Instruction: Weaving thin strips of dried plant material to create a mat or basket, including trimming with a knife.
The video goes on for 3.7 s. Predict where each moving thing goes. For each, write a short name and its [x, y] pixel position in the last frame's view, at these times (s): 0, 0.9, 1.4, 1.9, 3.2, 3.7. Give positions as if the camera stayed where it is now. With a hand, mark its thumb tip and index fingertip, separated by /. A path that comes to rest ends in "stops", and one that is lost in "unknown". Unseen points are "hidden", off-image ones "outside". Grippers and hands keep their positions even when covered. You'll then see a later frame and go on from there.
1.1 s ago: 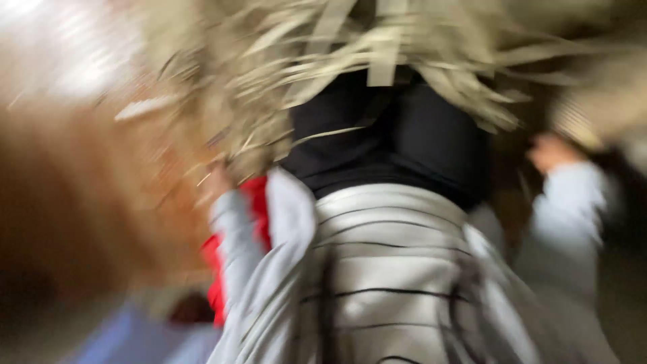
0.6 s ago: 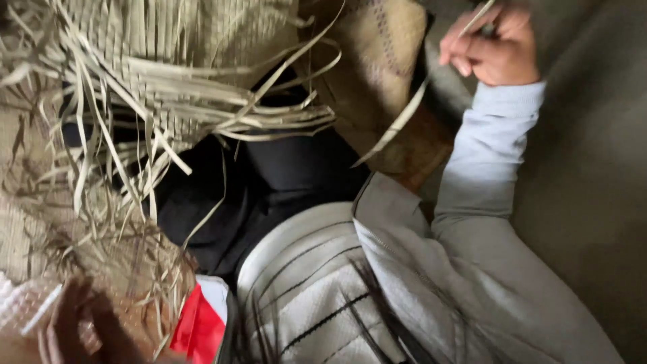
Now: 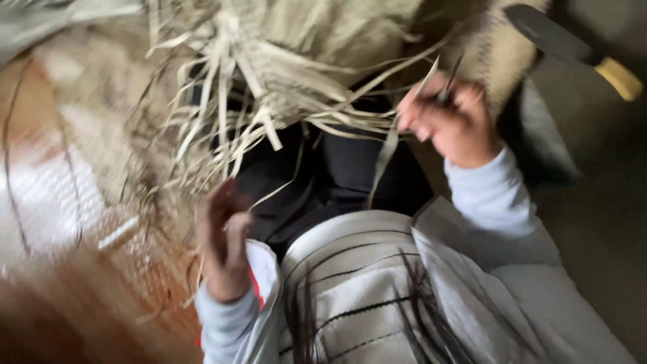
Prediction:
partly woven straw basket: [313, 45] [313, 45] [319, 3] outside outside [311, 8]
thin dark weaving pick: [450, 81] [352, 98] [314, 105] hidden hidden [263, 88]
left hand: [255, 215]/[237, 179] [200, 242]/[181, 230] [269, 86]/[250, 74] [293, 88]/[280, 80] [242, 52]/[247, 43] [244, 55]/[258, 65]
right hand: [407, 111]/[407, 115] [313, 176]/[306, 172] [307, 112]/[302, 103] [320, 108]/[312, 95] [310, 137]/[283, 124] [296, 111]/[254, 86]

